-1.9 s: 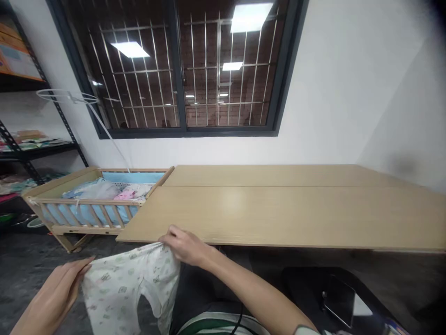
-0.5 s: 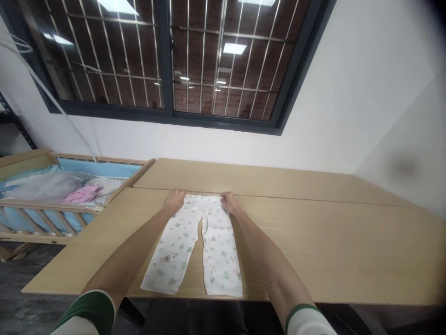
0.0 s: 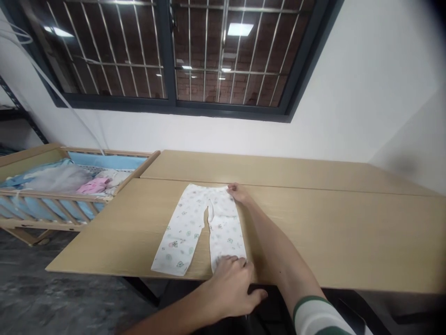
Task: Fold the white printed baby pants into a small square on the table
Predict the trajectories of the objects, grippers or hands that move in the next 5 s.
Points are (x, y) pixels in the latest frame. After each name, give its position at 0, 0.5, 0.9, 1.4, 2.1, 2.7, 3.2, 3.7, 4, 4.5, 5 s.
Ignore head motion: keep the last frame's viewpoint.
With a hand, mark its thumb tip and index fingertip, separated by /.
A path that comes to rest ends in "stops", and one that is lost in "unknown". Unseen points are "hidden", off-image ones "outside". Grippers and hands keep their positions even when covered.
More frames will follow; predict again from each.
white printed baby pants: (205, 226) (205, 225) (205, 227) (197, 223) (182, 229) (183, 223) (186, 232) (197, 233) (206, 238) (209, 235) (209, 229)
left hand: (267, 295)/(251, 282) (256, 281)/(251, 274) (244, 280)/(249, 276) (219, 259)/(224, 262) (148, 262)/(155, 263) (183, 292)/(179, 272) unknown
right hand: (228, 190)/(229, 187) (227, 191)/(228, 188) (228, 191)/(228, 188) (219, 177)/(222, 174) (184, 182)/(184, 181) (148, 272)/(138, 257) (183, 188)/(185, 181) (198, 186)/(198, 179) (208, 191)/(207, 182) (206, 216)/(203, 213) (187, 291)/(187, 270)

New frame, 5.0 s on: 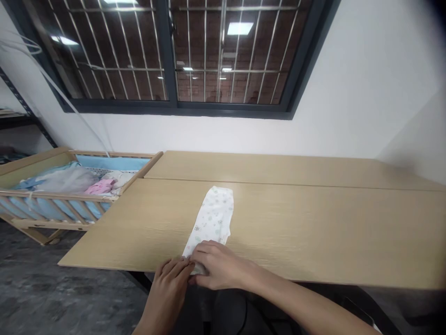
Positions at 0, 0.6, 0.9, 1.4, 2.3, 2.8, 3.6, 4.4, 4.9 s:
white printed baby pants: (211, 226) (210, 236) (209, 223) (214, 214) stops
left hand: (182, 270)/(196, 265) (191, 288)/(196, 287) (195, 241)/(196, 239) (215, 221)/(210, 208) (209, 242)/(214, 231) (198, 229)/(203, 230) (196, 219)/(198, 209) (210, 233)/(203, 211) (203, 227)/(204, 215)
right hand: (190, 285)/(190, 266) (207, 293)/(201, 293) (215, 234)/(207, 234) (212, 197)/(210, 186) (207, 199)/(203, 189) (222, 250)/(215, 220) (222, 210)/(224, 205) (219, 223)/(216, 206) (224, 221)/(215, 207)

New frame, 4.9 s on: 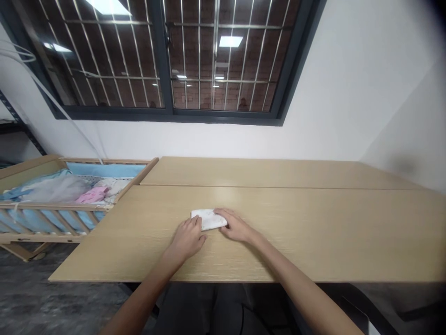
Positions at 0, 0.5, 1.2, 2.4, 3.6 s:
left hand: (202, 232)/(202, 221) (198, 223)/(193, 213) (218, 251)/(213, 232) (221, 257)/(213, 236) (219, 257)/(213, 235)
right hand: (222, 226)/(212, 212) (213, 199)/(213, 189) (212, 208)/(212, 206) (199, 222)/(193, 209) (206, 212)/(202, 206)

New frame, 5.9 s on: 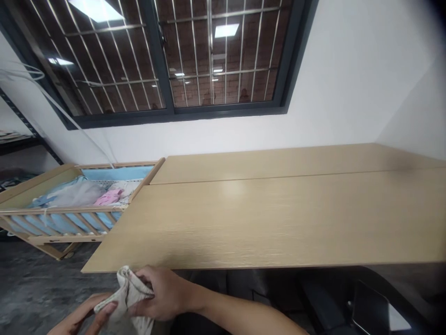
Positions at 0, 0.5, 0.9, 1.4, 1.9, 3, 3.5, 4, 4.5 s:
white printed baby pants: (128, 303) (105, 322) (167, 267) (218, 242) (216, 229) (214, 227) (215, 225) (214, 222) (198, 225)
right hand: outside/(132, 301) (169, 285)/(157, 291) (217, 226)/(203, 220) (236, 199)/(235, 201) (230, 185)/(228, 185) (231, 182)/(231, 183) (230, 185)/(231, 182) (226, 178)/(228, 176) (197, 182)/(197, 177)

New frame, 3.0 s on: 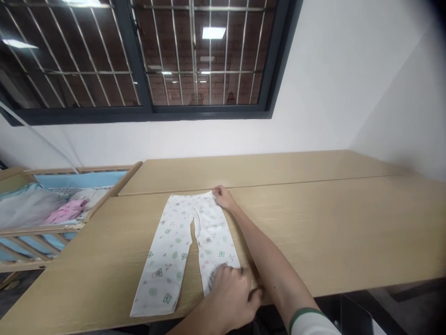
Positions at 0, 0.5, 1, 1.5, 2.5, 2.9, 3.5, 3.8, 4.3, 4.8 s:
white printed baby pants: (191, 248) (193, 245) (191, 243) (170, 250) (166, 245) (170, 251) (187, 248) (182, 250) (166, 256) (187, 234)
left hand: (259, 292)/(248, 283) (246, 284)/(240, 282) (240, 282)/(240, 292) (147, 288)/(141, 318) (153, 326)/(156, 300) (156, 322)/(158, 295) (169, 318)/(180, 296) (152, 329)/(172, 310) (140, 296)/(143, 285) (179, 207)/(182, 203)
right hand: (214, 191)/(214, 191) (212, 195)/(214, 191) (208, 187)/(210, 185) (174, 192)/(176, 186) (139, 293)/(124, 276) (170, 206)/(167, 196) (186, 203)/(181, 195) (179, 302)/(173, 271) (183, 289)/(172, 289) (197, 211)/(198, 208)

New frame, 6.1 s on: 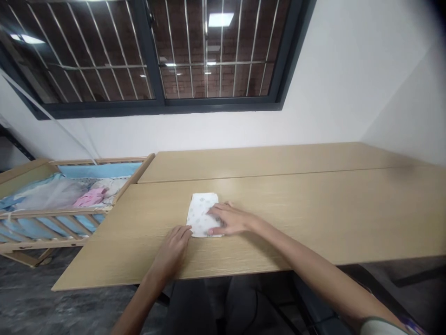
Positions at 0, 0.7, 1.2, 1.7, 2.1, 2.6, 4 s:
white printed baby pants: (203, 215) (206, 213) (206, 212) (208, 212) (206, 211) (203, 206) (203, 217)
left hand: (184, 238)/(194, 235) (194, 218)/(193, 218) (192, 214)/(184, 202) (210, 221)/(199, 204) (207, 228)/(200, 209) (192, 209)/(188, 202) (208, 231)/(201, 223)
right hand: (209, 236)/(205, 215) (215, 207)/(216, 210) (215, 202)/(218, 193) (212, 217)/(208, 201) (213, 227)/(208, 203) (211, 194)/(210, 187) (202, 207)/(198, 196)

